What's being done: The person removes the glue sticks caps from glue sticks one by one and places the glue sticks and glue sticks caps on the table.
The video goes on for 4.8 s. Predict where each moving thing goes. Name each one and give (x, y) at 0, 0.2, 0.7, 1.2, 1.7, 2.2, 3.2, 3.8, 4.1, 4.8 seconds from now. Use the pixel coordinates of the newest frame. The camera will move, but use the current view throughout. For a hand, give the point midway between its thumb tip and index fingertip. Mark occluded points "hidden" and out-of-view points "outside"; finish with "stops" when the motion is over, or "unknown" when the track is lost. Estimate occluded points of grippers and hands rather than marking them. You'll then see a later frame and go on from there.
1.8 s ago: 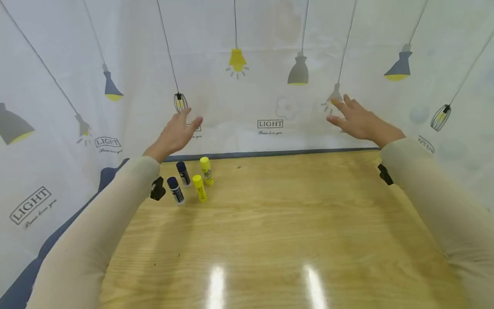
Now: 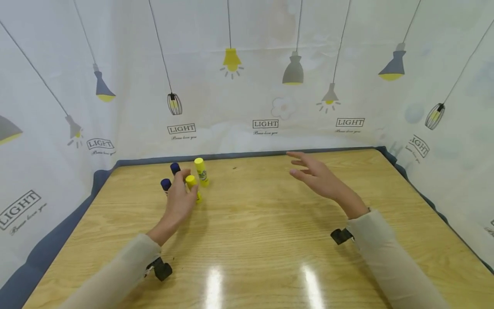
yellow glue stick: (197, 194) (197, 192) (205, 190) (225, 189) (248, 190) (256, 196) stops
yellow glue stick cap: (191, 180) (192, 181) (202, 181) (226, 181) (252, 183) (264, 187) stops
left hand: (197, 176) (199, 178) (212, 185) (232, 188) (254, 191) (263, 194) (265, 198) (261, 198) stops
right hand: (287, 161) (286, 163) (278, 170) (267, 172) (257, 174) (260, 187) (262, 193) stops

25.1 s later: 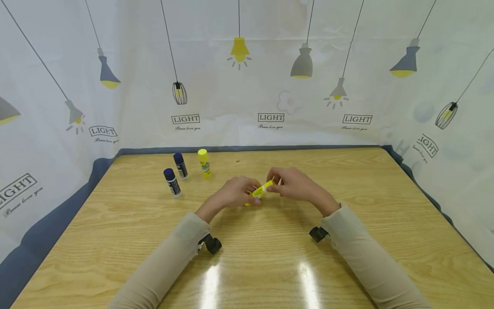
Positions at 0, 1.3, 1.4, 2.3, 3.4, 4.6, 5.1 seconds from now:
yellow glue stick cap: (269, 184) (271, 183) (272, 181) (271, 182) (271, 181) (282, 174) (289, 165)
left hand: (262, 195) (262, 195) (262, 194) (262, 195) (262, 194) (260, 192) (258, 185)
right hand: (267, 185) (266, 185) (266, 184) (266, 184) (265, 183) (278, 176) (283, 167)

